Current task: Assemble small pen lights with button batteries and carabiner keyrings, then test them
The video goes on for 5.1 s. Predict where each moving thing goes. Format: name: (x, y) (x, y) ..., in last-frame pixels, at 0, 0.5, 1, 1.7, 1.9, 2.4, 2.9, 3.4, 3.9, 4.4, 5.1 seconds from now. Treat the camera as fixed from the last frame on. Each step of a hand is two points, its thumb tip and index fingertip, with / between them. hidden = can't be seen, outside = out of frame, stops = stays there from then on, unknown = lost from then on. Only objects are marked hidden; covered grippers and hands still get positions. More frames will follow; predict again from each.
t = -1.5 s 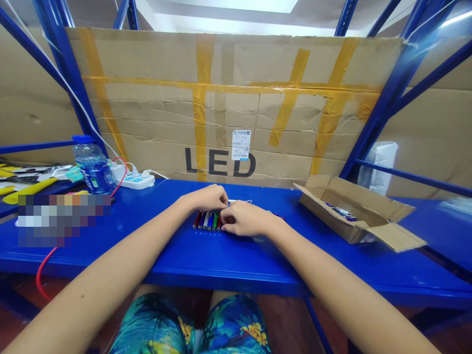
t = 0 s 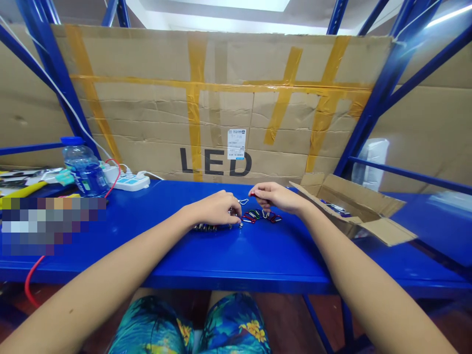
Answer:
red pen light body: (252, 195) (251, 197) (243, 202) (243, 197) (244, 195) (245, 196) (244, 198) (248, 196) (249, 199) (246, 201) (245, 201)
silver button battery: hidden hidden (237, 201) (240, 194) (241, 191) (241, 194) hidden hidden hidden hidden hidden
left hand: (241, 221)/(240, 221) (240, 225)/(240, 226) (232, 205)/(233, 203) (239, 196)/(240, 195) (238, 193)/(239, 193) (239, 194)/(238, 194) (239, 196)/(242, 197) (235, 197)/(238, 199) (242, 228)/(242, 227) (238, 204)/(238, 203) (241, 199)/(244, 200)
right hand: (252, 193)/(251, 196) (248, 198)/(248, 201) (240, 204)/(244, 207) (238, 192)/(245, 201) (240, 191)/(244, 201) (241, 195)/(241, 200) (241, 197)/(241, 201) (248, 197)/(245, 198) (248, 197)/(247, 199) (247, 203)/(245, 205) (243, 203)/(242, 206)

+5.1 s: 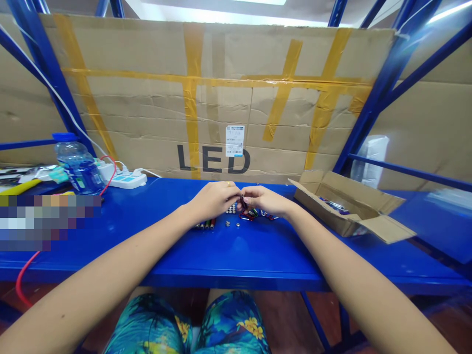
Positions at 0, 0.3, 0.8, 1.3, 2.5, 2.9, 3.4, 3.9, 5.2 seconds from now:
silver button battery: (237, 224) (237, 224) (238, 209) (238, 194) hidden hidden hidden hidden hidden
silver button battery: (227, 223) (227, 223) (227, 223) (227, 223) (227, 223) (231, 210) (236, 195) (236, 195) hidden
left hand: (238, 197)/(242, 198) (236, 200)/(240, 202) (236, 225)/(235, 230) (236, 192)/(237, 193) (231, 196)/(235, 199) (224, 223)/(227, 227) (233, 196)/(236, 195) stops
right hand: (241, 201)/(240, 204) (245, 202)/(243, 200) (243, 200)/(243, 199) (241, 200)/(241, 202) (241, 199)/(240, 199) (242, 199)/(243, 193) (237, 201)/(240, 199) (238, 198)/(244, 196) (241, 194)/(241, 200)

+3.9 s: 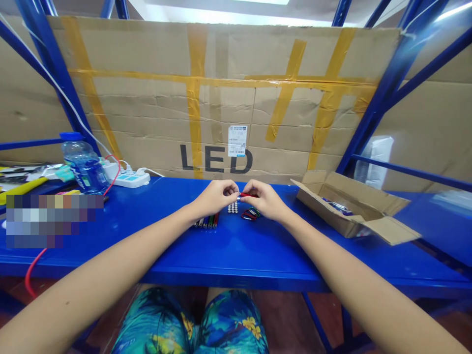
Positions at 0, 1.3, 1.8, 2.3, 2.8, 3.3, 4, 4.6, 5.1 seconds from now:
red pen light body: (246, 195) (244, 194) (243, 197) (248, 188) (248, 185) (245, 192) (257, 181) (251, 187) (244, 191)
left hand: (238, 196)/(238, 197) (238, 195)/(238, 196) (238, 197)/(238, 200) (238, 189)/(237, 193) (240, 195)/(239, 198) (236, 196)/(237, 196) (245, 217)/(249, 217) (238, 211)/(239, 212) (237, 192)/(237, 196)
right hand: (240, 198)/(246, 196) (244, 194)/(243, 200) (243, 196)/(243, 204) (245, 193)/(244, 184) (246, 182)/(244, 184) (246, 189)/(242, 190) (258, 177)/(259, 179) (254, 187)/(253, 184) (240, 195)/(237, 195)

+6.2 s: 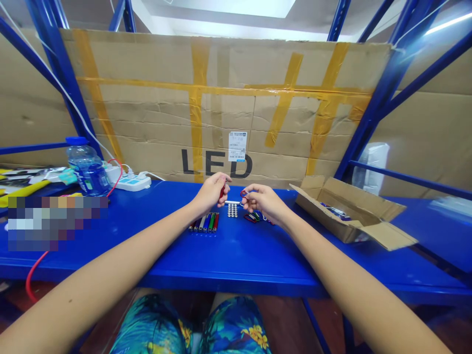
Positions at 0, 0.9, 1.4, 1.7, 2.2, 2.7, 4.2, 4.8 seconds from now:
red pen light body: (222, 192) (231, 192) (233, 197) (235, 196) (230, 186) (236, 193) (249, 190) (248, 191)
left hand: (228, 175)/(231, 181) (242, 196)/(237, 199) (238, 198)/(243, 197) (238, 197)/(245, 197) (232, 188)/(232, 185) (242, 192)/(237, 198) (213, 165)/(232, 181) (214, 167)/(230, 181)
right hand: (243, 197)/(244, 195) (241, 195)/(245, 200) (245, 195)/(240, 202) (246, 196)/(240, 200) (249, 191)/(245, 194) (241, 196)/(238, 203) (255, 185)/(262, 197) (255, 186)/(262, 196)

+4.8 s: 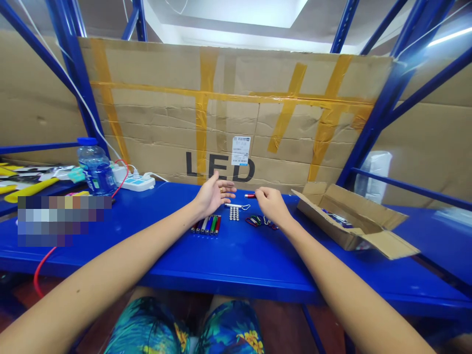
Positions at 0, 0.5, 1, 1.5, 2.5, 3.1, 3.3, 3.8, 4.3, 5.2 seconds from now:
red pen light body: (251, 196) (252, 197) (252, 198) (253, 196) (254, 197) (250, 200) (250, 196) (251, 197) (250, 197) (242, 193)
left hand: (217, 171)/(233, 184) (219, 170)/(234, 184) (221, 170)/(236, 186) (222, 171)/(236, 186) (222, 171)/(236, 187) (221, 170)/(236, 186) (220, 170)/(236, 185) (220, 170)/(236, 185) (221, 170)/(236, 185) (236, 193)/(237, 192)
right hand: (257, 191)/(264, 201) (259, 192)/(265, 201) (259, 192)/(266, 200) (260, 191)/(268, 199) (258, 192)/(267, 201) (254, 193)/(262, 202) (253, 190)/(262, 201) (256, 191)/(264, 201) (254, 191)/(263, 201) (244, 198)/(242, 192)

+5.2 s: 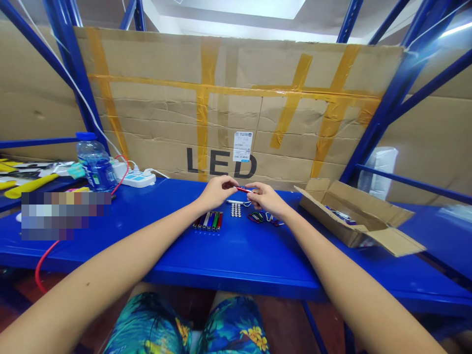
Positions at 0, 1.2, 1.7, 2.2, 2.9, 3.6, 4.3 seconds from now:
red pen light body: (243, 189) (237, 196) (237, 199) stops
red end cap with carabiner keyring: (253, 192) (248, 199) stops
left hand: (238, 189)/(239, 188) (232, 193)/(232, 193) (230, 198)/(233, 198) (233, 201)/(235, 200) (232, 194)/(233, 195) (233, 201)/(237, 200) (234, 201)/(238, 200)
right hand: (246, 194)/(244, 188) (250, 196)/(248, 198) (250, 200)/(248, 202) (250, 203)/(248, 204) (254, 203)/(247, 198) (251, 202)/(246, 198) (246, 202)/(243, 201)

